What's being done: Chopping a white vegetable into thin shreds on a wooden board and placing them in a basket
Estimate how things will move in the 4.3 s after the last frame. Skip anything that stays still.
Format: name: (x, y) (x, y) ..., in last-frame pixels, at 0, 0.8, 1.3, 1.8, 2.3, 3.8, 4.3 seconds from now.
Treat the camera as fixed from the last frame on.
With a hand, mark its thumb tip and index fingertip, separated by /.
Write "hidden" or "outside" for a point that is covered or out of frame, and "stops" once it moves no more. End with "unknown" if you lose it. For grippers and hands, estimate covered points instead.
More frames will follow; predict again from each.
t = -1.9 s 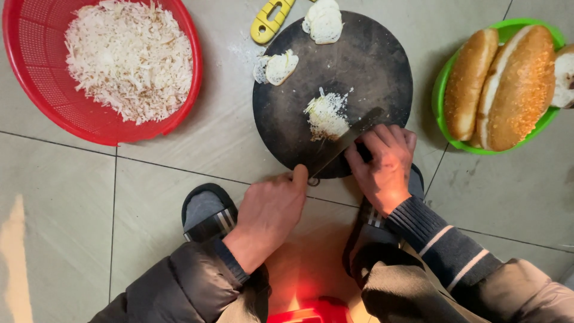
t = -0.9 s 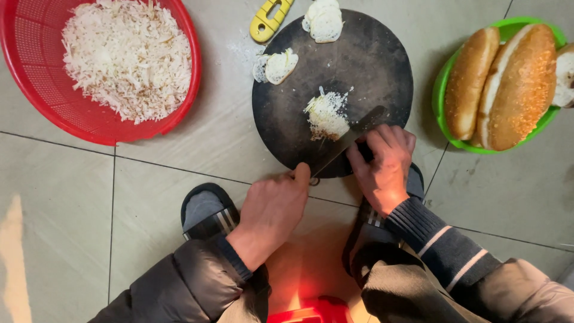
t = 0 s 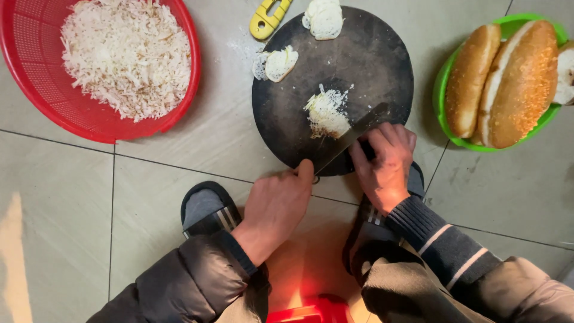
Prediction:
kitchen knife with wooden handle: (336, 147) (337, 147) (349, 136) (342, 146) (353, 136) (339, 150) (341, 149)
left hand: (294, 183)/(298, 180) (295, 184)/(299, 181) (311, 168)/(313, 166) (295, 183)/(302, 179) (312, 167)/(317, 165) (306, 184)/(307, 180) (300, 185)/(303, 182)
right hand: (353, 139)/(364, 146) (354, 141)/(362, 146) (354, 139)/(362, 145) (355, 140)/(367, 148) (357, 142)/(366, 145) (363, 135)/(368, 136) (358, 138)/(375, 136)

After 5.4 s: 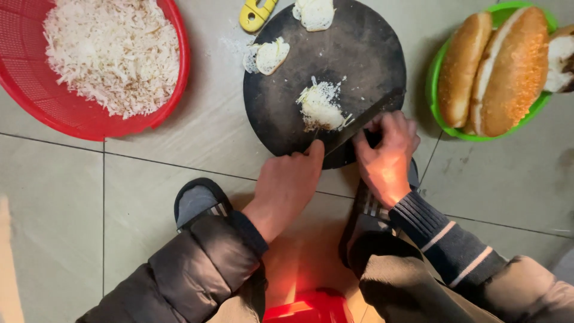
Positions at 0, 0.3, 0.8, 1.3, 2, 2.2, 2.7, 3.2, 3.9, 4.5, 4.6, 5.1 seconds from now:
kitchen knife with wooden handle: (348, 134) (329, 138) (302, 155) (293, 148) (260, 127) (254, 128) (268, 127) (277, 139) (240, 135) (59, 94) (69, 91) (269, 120)
small pile of white vegetable shreds: (321, 106) (321, 106) (321, 106) (321, 106) (321, 106) (321, 106) (321, 106) (323, 100) (267, 64) (332, 111) stops
left hand: (301, 162)/(308, 160) (295, 175)/(296, 166) (276, 197)/(271, 193) (268, 196)/(261, 196) (249, 154)/(238, 162) (246, 159)/(235, 168) (262, 150)/(250, 159) (270, 156)/(265, 168) (238, 160)/(236, 174) (64, 152)/(64, 161) (76, 145)/(73, 160) (233, 151)/(239, 145)
right hand: (355, 134)/(373, 133) (360, 132)/(356, 127) (367, 126)/(360, 120) (366, 109)/(357, 103) (345, 147)/(355, 121) (329, 165)/(342, 126) (319, 165)/(337, 119) (313, 177)/(340, 123) (323, 169)/(344, 122) (359, 124)/(357, 120) (352, 126)/(356, 127) (348, 133)/(360, 101)

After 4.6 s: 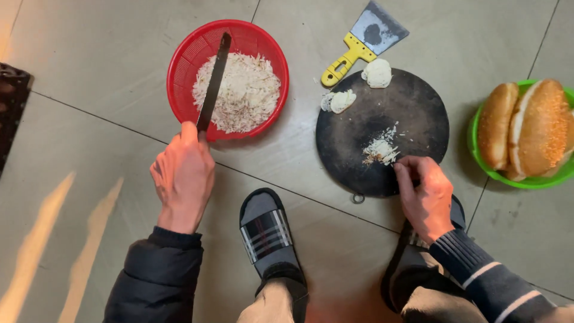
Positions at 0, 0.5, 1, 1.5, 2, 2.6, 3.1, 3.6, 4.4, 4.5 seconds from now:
kitchen knife with wooden handle: (209, 101) (328, 150) (353, 157) (350, 164) (315, 164) (347, 179) (360, 190) (352, 178) (193, 106) (219, 104)
left hand: (199, 136)/(193, 146) (295, 170)/(300, 166) (317, 175)/(330, 160) (319, 180)/(329, 170) (306, 184)/(303, 193) (340, 199)/(331, 208) (356, 206)/(348, 216) (342, 196)/(342, 206) (185, 134)/(178, 144) (211, 135)/(199, 146)
right hand: (397, 164)/(400, 165) (392, 172)/(404, 146) (393, 181)/(420, 156) (374, 182)/(411, 149) (376, 172)/(408, 129) (360, 175)/(399, 141) (366, 171)/(404, 142) (400, 174)/(426, 144) (395, 171)/(421, 147) (395, 172)/(424, 148)

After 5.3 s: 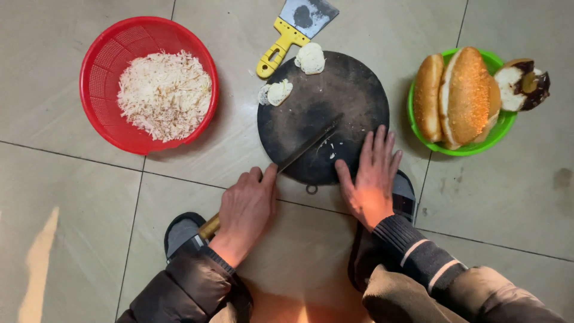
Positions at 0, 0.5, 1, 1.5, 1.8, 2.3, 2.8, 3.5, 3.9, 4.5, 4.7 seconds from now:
kitchen knife with wooden handle: (292, 157) (285, 154) (290, 171) (314, 184) (315, 184) (318, 183) (315, 181) (291, 174) (303, 180) (308, 178) (300, 170)
left hand: (270, 187)/(272, 168) (267, 179)/(269, 171) (276, 195)/(274, 202) (300, 214)/(297, 224) (303, 213)/(302, 224) (304, 212)/(306, 221) (301, 210)/(303, 218) (282, 200)/(285, 207) (290, 204)/(289, 217) (294, 206)/(295, 215) (287, 201)/(290, 210)
right hand: (337, 162)/(369, 133) (317, 182)/(335, 143) (311, 192)/(348, 152) (312, 189)/(348, 150) (312, 188)/(347, 151) (312, 189)/(347, 151) (315, 186)/(348, 149) (316, 186)/(343, 150) (315, 188)/(337, 151) (315, 188)/(339, 151) (322, 183)/(338, 151)

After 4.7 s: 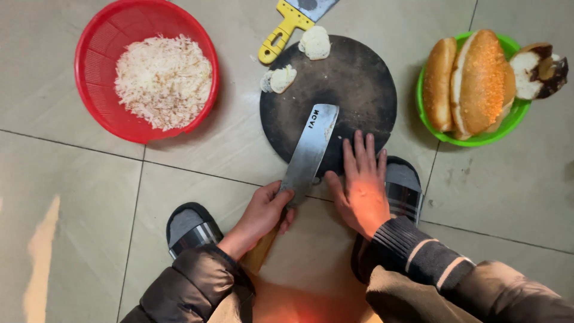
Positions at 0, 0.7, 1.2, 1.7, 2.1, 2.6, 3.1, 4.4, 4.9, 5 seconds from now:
kitchen knife with wooden handle: (305, 161) (71, 101) (204, 88) (202, 86) (194, 88) (190, 88) (201, 94) (209, 102) stops
stack of white vegetable slices: (281, 79) (281, 79) (281, 79) (281, 79) (281, 79) (281, 79) (302, 99) (291, 89) (318, 98) (317, 97)
left hand: (292, 192)/(295, 201) (52, 154)/(54, 170) (179, 117)/(176, 125) (187, 112)/(188, 125) (180, 115)/(180, 125) (177, 115)/(177, 126) (187, 121)/(188, 130) (194, 127)/(195, 135) stops
right hand: (327, 174)/(345, 141) (334, 177)/(333, 177) (333, 106)/(362, 113) (298, 98)/(283, 62) (315, 106)/(309, 89) (296, 87)/(287, 54) (301, 106)/(304, 96) (290, 90)/(291, 80) (320, 99)/(321, 87) (318, 96)/(321, 85)

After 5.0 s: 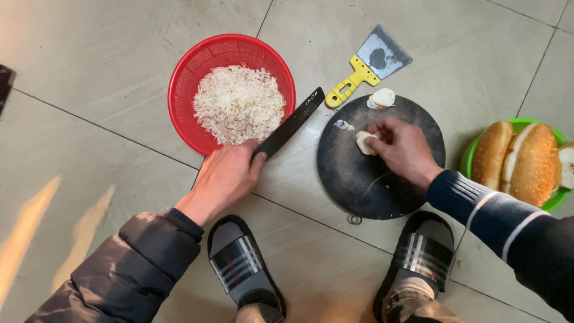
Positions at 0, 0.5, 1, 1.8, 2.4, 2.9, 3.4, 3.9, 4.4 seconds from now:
kitchen knife with wooden handle: (279, 136) (276, 138) (279, 140) (283, 142) (311, 161) (314, 166) (332, 172) (338, 168) (335, 179)
stack of white vegetable slices: (366, 143) hidden hidden (367, 140) (360, 160) stops
left hand: (262, 156)/(258, 161) (261, 158)/(257, 163) (265, 159)/(259, 165) (268, 163)/(262, 165) (298, 185)/(289, 185) (300, 191)/(291, 194) (316, 196)/(311, 196) (303, 204)/(308, 197) (300, 217)/(301, 205)
right hand: (367, 142)/(370, 132) (355, 124)/(358, 116) (347, 131)/(355, 128) (362, 143)/(380, 129) (357, 178)/(373, 145) (360, 171)/(364, 158) (359, 172)/(366, 162) (358, 167)/(360, 163) (357, 166)/(367, 173)

